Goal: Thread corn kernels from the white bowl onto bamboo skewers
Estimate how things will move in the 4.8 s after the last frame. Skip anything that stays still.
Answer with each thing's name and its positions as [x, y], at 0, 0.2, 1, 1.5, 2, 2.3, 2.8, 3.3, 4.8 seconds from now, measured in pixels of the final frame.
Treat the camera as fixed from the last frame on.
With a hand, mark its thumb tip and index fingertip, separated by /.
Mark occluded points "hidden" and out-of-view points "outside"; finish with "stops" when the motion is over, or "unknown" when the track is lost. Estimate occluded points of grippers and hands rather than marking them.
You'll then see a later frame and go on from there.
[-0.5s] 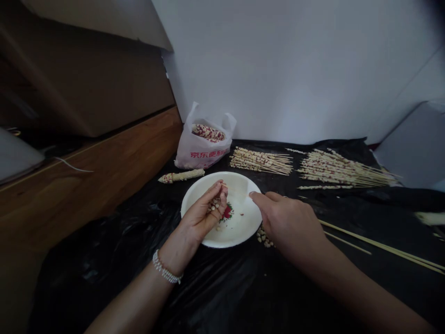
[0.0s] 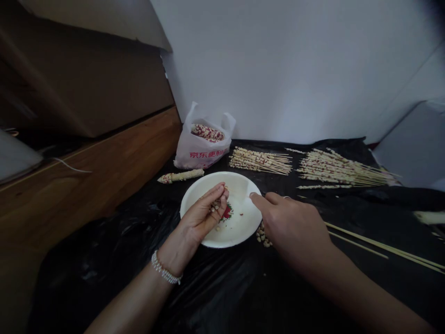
bamboo skewer: [312, 224] [306, 221] [289, 215] [251, 225] [263, 210] [256, 218] [262, 207] [262, 203] [287, 215]
handful of corn kernels: [216, 206] [217, 207] [222, 207] [227, 213] [232, 211] [229, 215] [231, 215] [230, 215] [212, 204]
left hand: [222, 192]/[223, 184] [223, 191]/[225, 184] [213, 182]/[233, 183] [218, 184]/[243, 185] [216, 184]/[242, 186] [217, 185]/[239, 186] [236, 199]/[239, 193] [241, 203]/[245, 196] [214, 187]/[215, 179]
right hand: [264, 213]/[256, 205] [261, 211]/[254, 204] [254, 201]/[249, 197] [236, 222]/[231, 225] [250, 208]/[242, 207] [243, 216]/[236, 216] [248, 204]/[243, 205] [248, 202]/[254, 209] [259, 206]/[249, 202]

